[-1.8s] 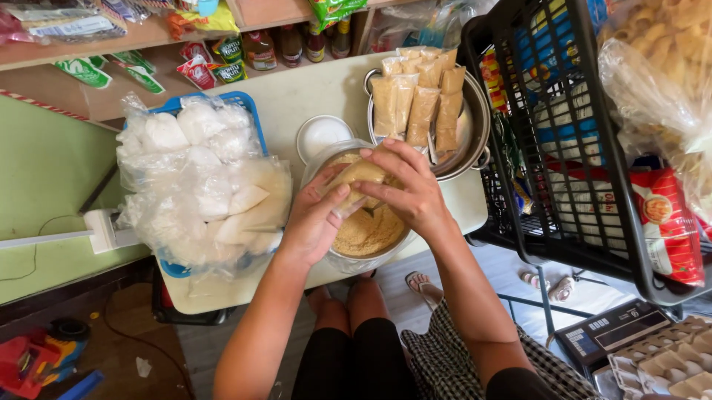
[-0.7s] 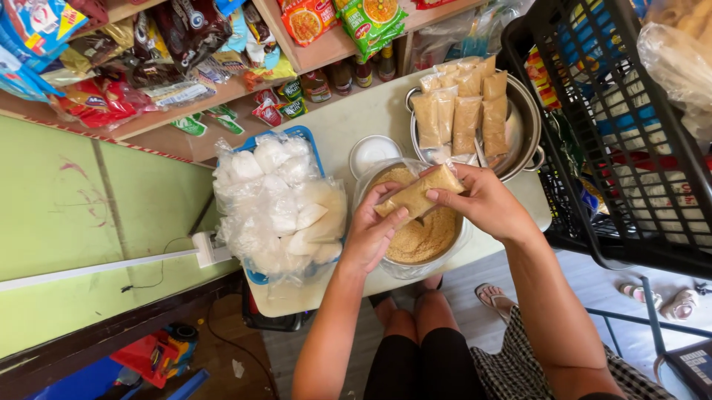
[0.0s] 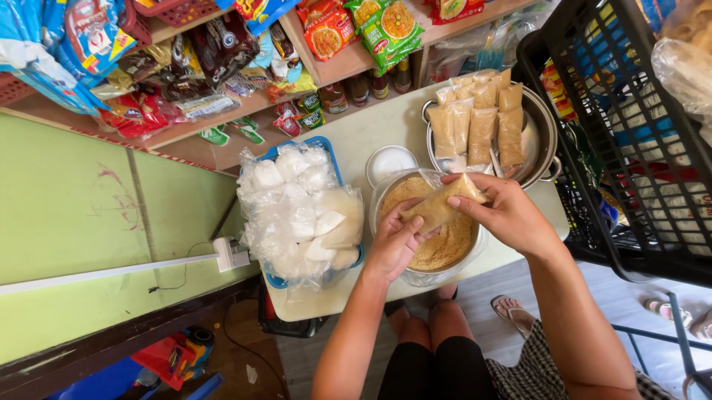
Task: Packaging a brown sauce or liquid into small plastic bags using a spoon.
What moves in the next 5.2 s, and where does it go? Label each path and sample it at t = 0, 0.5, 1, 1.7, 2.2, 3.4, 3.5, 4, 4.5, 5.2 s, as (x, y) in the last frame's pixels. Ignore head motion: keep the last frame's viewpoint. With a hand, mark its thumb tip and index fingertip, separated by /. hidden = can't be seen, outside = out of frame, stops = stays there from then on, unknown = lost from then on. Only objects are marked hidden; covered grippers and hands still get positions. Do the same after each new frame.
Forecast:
filled plastic bag of brown sugar: (443, 203) (441, 204) (449, 210) (462, 170) (449, 160) (435, 164) (439, 166) (470, 176) (485, 149) (479, 116)
left hand: (418, 219)/(423, 200) (422, 216)/(431, 196) (434, 210)/(435, 198) (466, 156)/(461, 138) (453, 154)/(445, 129) (454, 180)/(443, 147) (461, 185)/(449, 151) (505, 202)/(489, 168) (524, 178)/(505, 147) (429, 174)/(426, 150)
right hand: (451, 201)/(443, 185) (461, 193)/(448, 185) (472, 222)/(459, 184) (500, 177)/(489, 167) (455, 172)/(450, 112) (471, 130)/(458, 124) (474, 137)/(462, 125) (536, 167)/(510, 148) (578, 151)/(538, 110) (529, 66)/(519, 51)

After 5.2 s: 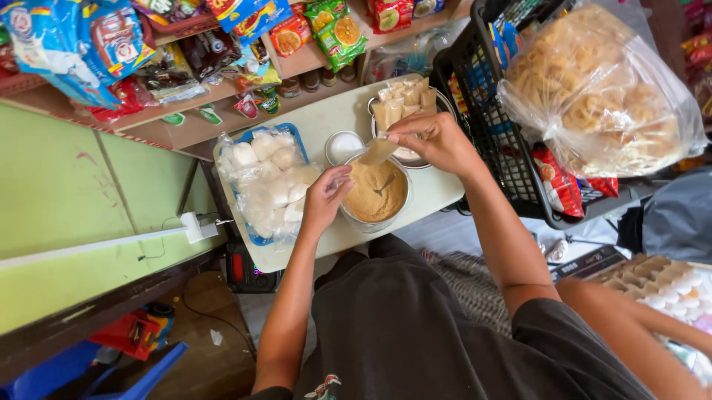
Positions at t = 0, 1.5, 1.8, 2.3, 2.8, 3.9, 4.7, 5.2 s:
filled plastic bag of brown sugar: (378, 151) (405, 128) (391, 145) stops
narrow clear plastic bag: hidden hidden hidden hidden hidden (283, 248) (339, 235) (337, 231)
left hand: (352, 184)/(349, 169) (323, 202)/(322, 199) (305, 213)/(307, 224) (325, 234)/(325, 225) (298, 241)/(293, 226) (292, 247)/(278, 245) (322, 238)/(324, 230) (316, 232)/(307, 235)
right hand: (392, 141)/(388, 132) (410, 109)/(408, 105) (402, 132)/(407, 135) (371, 212)/(362, 210) (363, 222)/(362, 225) (361, 229)/(358, 228) (345, 220)/(328, 221) (364, 228)/(360, 226)

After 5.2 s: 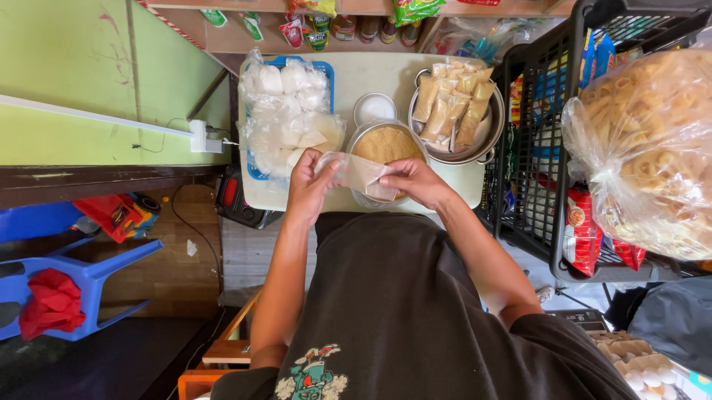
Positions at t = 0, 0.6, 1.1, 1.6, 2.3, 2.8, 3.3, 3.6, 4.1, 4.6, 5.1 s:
narrow clear plastic bag: (356, 173) (367, 164) (371, 165) (387, 168) (378, 166) (377, 168) (379, 170) (369, 167) (351, 169) (347, 170) (355, 170)
metal spoon: (401, 168) (401, 168) (401, 168) (401, 168) (401, 168) (401, 168) (401, 168) (401, 168) (398, 164) (392, 155) (404, 153)
left hand: (335, 164)/(325, 164) (326, 167)/(313, 152) (323, 167)/(320, 163) (390, 182)/(384, 161) (377, 181)/(375, 173) (350, 179)/(352, 169) (388, 182)/(375, 156) (367, 175)/(360, 161) (354, 178)/(344, 164) (348, 177)/(339, 165) (351, 177)/(345, 163)
right hand: (382, 182)/(379, 178) (413, 155)/(410, 149) (423, 146)/(424, 162) (409, 147)/(410, 167) (400, 171)/(404, 162) (405, 164)/(404, 160) (395, 168)/(395, 160) (428, 141)/(426, 137) (398, 157)/(400, 156) (389, 149)/(388, 150) (432, 139)/(421, 147)

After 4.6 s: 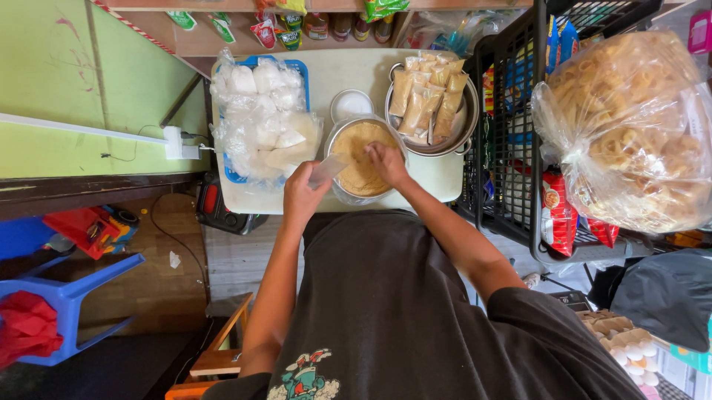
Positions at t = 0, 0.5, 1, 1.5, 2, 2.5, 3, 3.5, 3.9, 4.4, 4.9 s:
narrow clear plastic bag: (327, 170) (335, 170) stops
metal spoon: (373, 153) (383, 151) (383, 148) (365, 156) (371, 155) (379, 156) (390, 147) (352, 168) (381, 141) (377, 160) (393, 149)
left hand: (329, 177)/(318, 166) (332, 176)/(325, 162) (335, 178)/(328, 161) (344, 177)/(335, 160) stops
right hand: (368, 147)/(368, 149) (409, 135)/(400, 143) (414, 128)/(402, 138) (391, 150)/(386, 149) (378, 145)/(378, 147) (398, 140)/(391, 148) (423, 124)/(412, 135) (365, 166)/(363, 162) (411, 129)/(402, 132) (378, 154)/(376, 160) (428, 129)/(417, 138)

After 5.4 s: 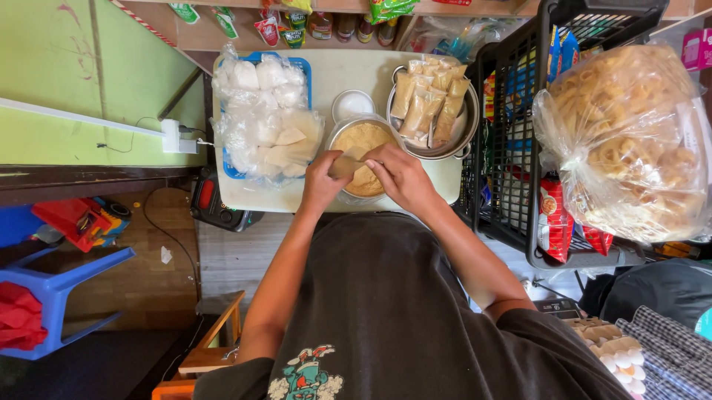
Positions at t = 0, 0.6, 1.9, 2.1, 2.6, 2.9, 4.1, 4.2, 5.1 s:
metal spoon: (360, 162) (383, 154) (390, 145) (364, 159) (384, 130) (364, 154) (370, 154) (360, 161) (378, 164)
left hand: (350, 171)/(342, 154) (341, 171)/(332, 156) (347, 173)/(339, 157) (349, 171)/(341, 155) (339, 171)/(329, 156) (336, 171)/(327, 157) (348, 174)/(341, 157) (348, 173)/(340, 156) (339, 173)/(329, 157)
right hand: (369, 163)/(368, 159) (392, 143)/(394, 142) (426, 125)/(413, 134) (376, 156)/(374, 154) (417, 121)/(406, 126) (368, 148)/(367, 149) (385, 145)/(381, 147) (370, 158)/(368, 156) (376, 155)/(375, 161)

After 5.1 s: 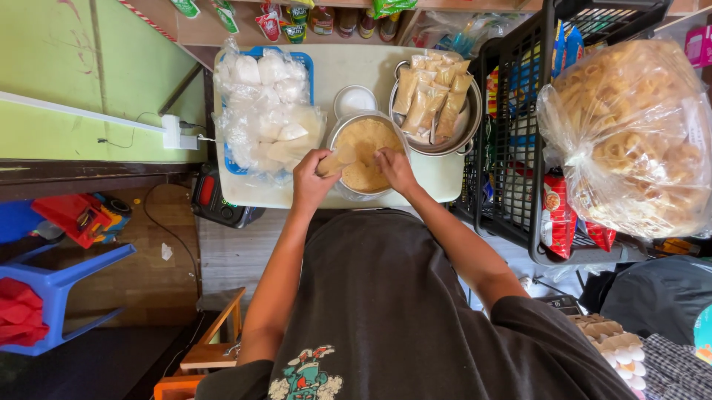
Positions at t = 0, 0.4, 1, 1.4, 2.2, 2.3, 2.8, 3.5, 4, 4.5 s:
metal spoon: (378, 161) (385, 155) (365, 154) (379, 139) (370, 153) (377, 151) (386, 145) (383, 132) (375, 160) (397, 138)
right hand: (377, 153)/(376, 159) (410, 138)/(401, 146) (381, 149)/(379, 147) (418, 130)/(407, 135) (382, 141)/(375, 149) (392, 136)/(383, 145) (418, 126)/(407, 133) (412, 121)/(402, 125) (384, 145)/(378, 154) (437, 113)/(423, 124)

